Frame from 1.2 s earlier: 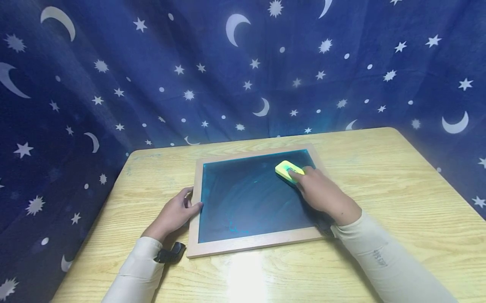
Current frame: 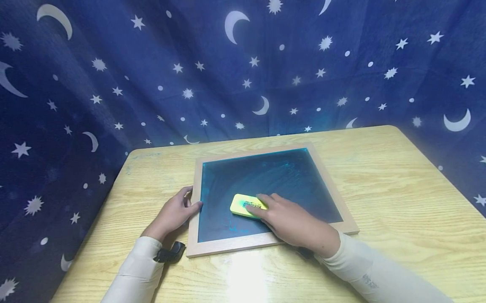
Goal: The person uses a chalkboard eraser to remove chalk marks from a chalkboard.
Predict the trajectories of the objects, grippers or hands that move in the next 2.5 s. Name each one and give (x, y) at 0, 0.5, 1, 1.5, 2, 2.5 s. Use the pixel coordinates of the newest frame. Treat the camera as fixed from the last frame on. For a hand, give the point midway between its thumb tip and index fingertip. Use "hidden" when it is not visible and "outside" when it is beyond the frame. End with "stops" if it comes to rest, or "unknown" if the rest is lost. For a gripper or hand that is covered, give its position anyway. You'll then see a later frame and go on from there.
yellow chalkboard eraser: (249, 206) (248, 211) (273, 185) (287, 176) (283, 169) (326, 160)
right hand: (255, 215) (255, 220) (278, 193) (294, 183) (292, 175) (334, 164)

